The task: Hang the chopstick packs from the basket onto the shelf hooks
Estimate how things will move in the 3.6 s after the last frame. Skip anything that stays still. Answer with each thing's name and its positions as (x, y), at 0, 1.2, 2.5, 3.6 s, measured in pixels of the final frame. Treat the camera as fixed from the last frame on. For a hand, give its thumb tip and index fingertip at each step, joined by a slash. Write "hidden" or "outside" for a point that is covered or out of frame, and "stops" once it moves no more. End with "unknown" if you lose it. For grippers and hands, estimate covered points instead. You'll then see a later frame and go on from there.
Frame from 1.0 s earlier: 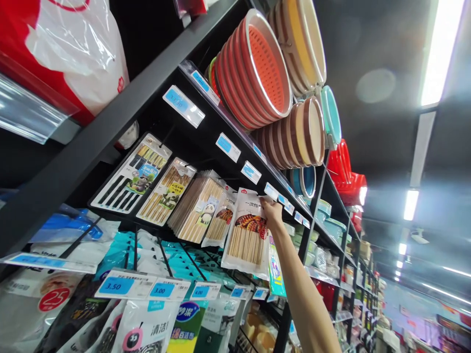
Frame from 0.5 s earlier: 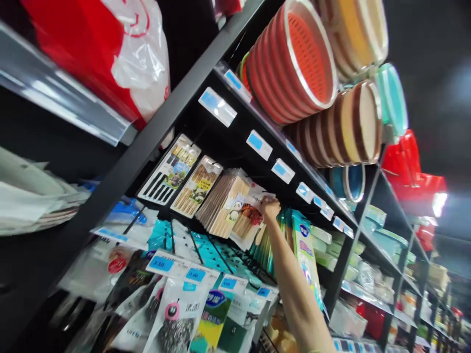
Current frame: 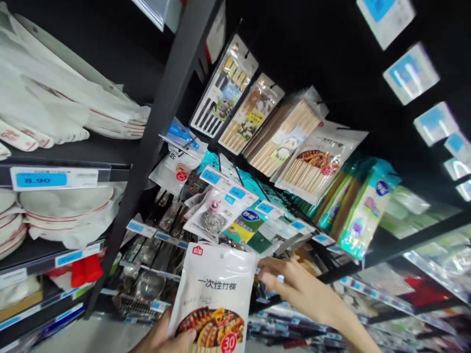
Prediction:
white pack of bamboo chopsticks: (213, 319) outside (345, 192) (313, 166)
left hand: (191, 331)/(198, 299) outside/(197, 317) (433, 134)/(411, 127) (359, 117)/(348, 117)
right hand: (267, 272)/(263, 272) (259, 315)/(255, 311) (436, 135)/(429, 139) (370, 130)/(370, 132)

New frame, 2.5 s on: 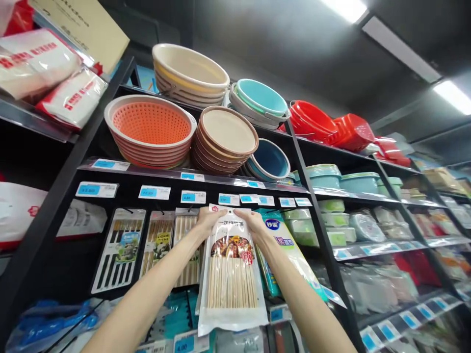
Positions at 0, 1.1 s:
white pack of bamboo chopsticks: (231, 270) (222, 253)
left hand: (231, 212)/(225, 212) (218, 210)/(213, 213)

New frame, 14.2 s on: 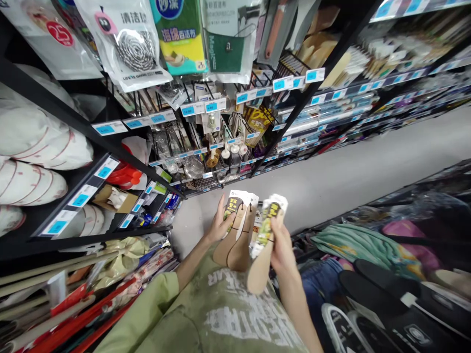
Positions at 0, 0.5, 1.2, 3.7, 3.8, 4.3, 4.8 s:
bunch of wooden rice paddles: (247, 238) (246, 238) (249, 230) outside outside hidden hidden
left hand: (234, 213)/(226, 195) (233, 213)/(230, 205) (246, 210)/(249, 202) unknown
right hand: (270, 218)/(266, 216) (255, 219)/(256, 216) (247, 220)/(255, 208) unknown

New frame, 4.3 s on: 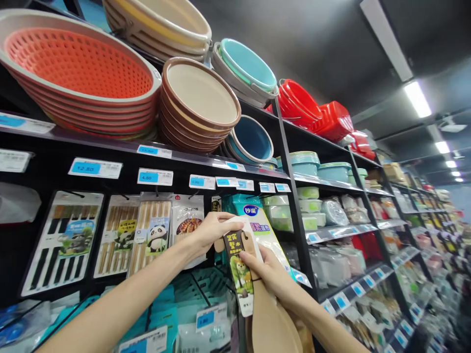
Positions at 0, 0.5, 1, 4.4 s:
bunch of wooden rice paddles: (258, 294) (262, 242) (254, 233) (256, 251)
left hand: (246, 225)/(245, 224) (250, 196)/(244, 196) (239, 190)/(244, 193) (232, 203)/(233, 197)
right hand: (241, 251)/(234, 244) (255, 211)/(244, 210) (252, 206)/(243, 202) (252, 221)/(247, 218)

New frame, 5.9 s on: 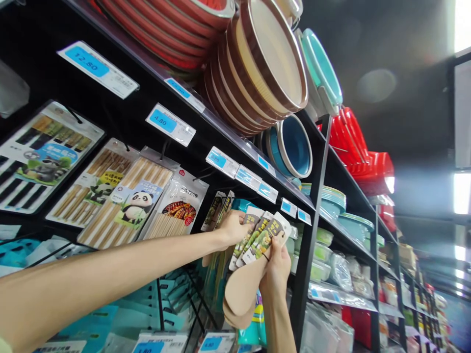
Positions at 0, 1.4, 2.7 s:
bunch of wooden rice paddles: (252, 265) (263, 293) (245, 286)
wooden rice paddle with label: hidden (228, 238) (219, 231)
left hand: (251, 222)/(252, 221) (232, 200)/(229, 201) (252, 225)/(250, 226)
right hand: (275, 237)/(273, 232) (270, 246)/(260, 240) (258, 245)/(271, 224)

